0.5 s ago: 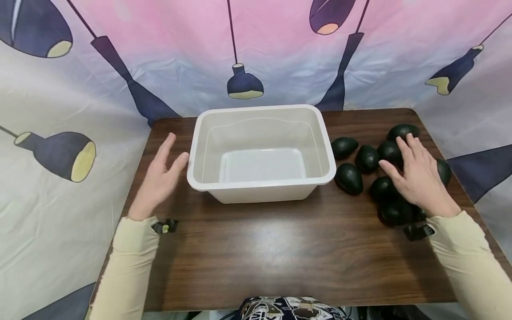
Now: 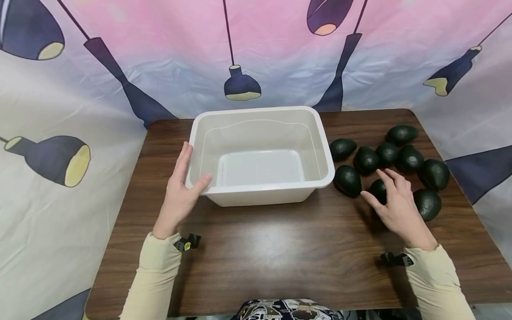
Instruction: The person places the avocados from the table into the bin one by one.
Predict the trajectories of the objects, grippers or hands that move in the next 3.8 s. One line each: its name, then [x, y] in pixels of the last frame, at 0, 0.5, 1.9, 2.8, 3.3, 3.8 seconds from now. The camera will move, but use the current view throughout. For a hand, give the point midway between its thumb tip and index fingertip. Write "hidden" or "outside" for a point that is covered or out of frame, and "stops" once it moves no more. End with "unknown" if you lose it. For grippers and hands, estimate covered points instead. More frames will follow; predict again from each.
dark green avocado: [347, 180] [347, 180] [361, 160] [333, 135] [310, 149] [299, 153]
right hand: [366, 180] [343, 171] [354, 155] [323, 132] [296, 147] [286, 152]

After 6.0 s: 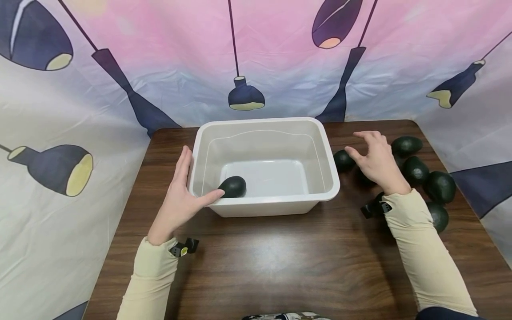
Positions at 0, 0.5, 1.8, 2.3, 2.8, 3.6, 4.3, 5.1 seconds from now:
dark green avocado: [345, 160] [344, 158] [344, 157] [343, 157] [344, 156] [345, 136] [323, 155] [316, 165]
right hand: [345, 141] [337, 148] [336, 154] [335, 154] [336, 152] [335, 133] [312, 153] [304, 163]

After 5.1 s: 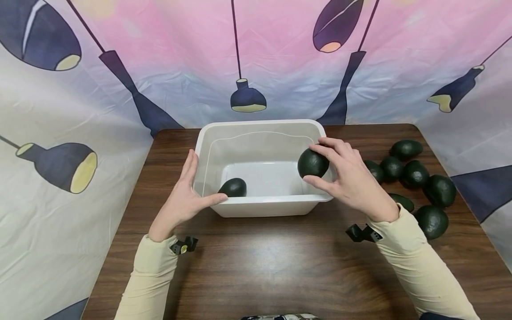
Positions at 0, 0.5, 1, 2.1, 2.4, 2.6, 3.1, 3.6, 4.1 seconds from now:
dark green avocado: [314, 164] [288, 169] stops
right hand: [304, 163] [313, 157] [324, 153] [376, 150] [375, 156] [373, 160] [370, 162] [359, 168] [357, 170]

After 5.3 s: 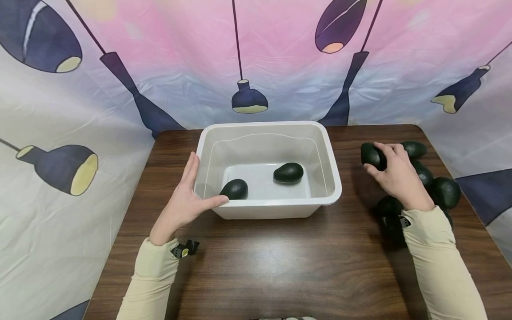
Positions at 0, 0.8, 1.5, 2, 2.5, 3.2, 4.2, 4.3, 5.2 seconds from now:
dark green avocado: [374, 156] [360, 133] [331, 131] [309, 142] [285, 197] stops
right hand: [366, 152] [351, 129] [321, 129] [298, 141] [302, 140] [334, 138] [392, 161] [394, 163] [388, 169]

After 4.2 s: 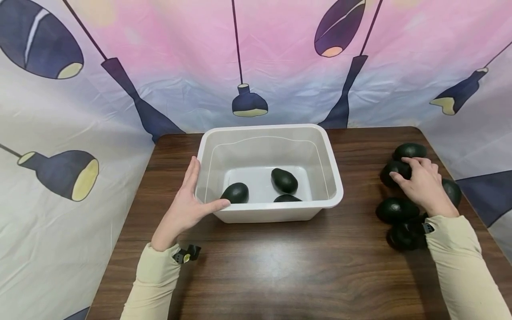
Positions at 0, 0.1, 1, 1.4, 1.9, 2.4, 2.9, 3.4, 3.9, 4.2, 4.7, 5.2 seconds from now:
dark green avocado: [395, 174] [395, 174] [393, 176] [388, 174] [384, 172] [391, 169] [396, 157] [383, 141] [365, 131] [345, 134] [319, 144] [266, 173]
right hand: [392, 163] [394, 165] [388, 171] [384, 168] [377, 167] [383, 162] [387, 149] [374, 135] [354, 129] [335, 131] [307, 144] [306, 144]

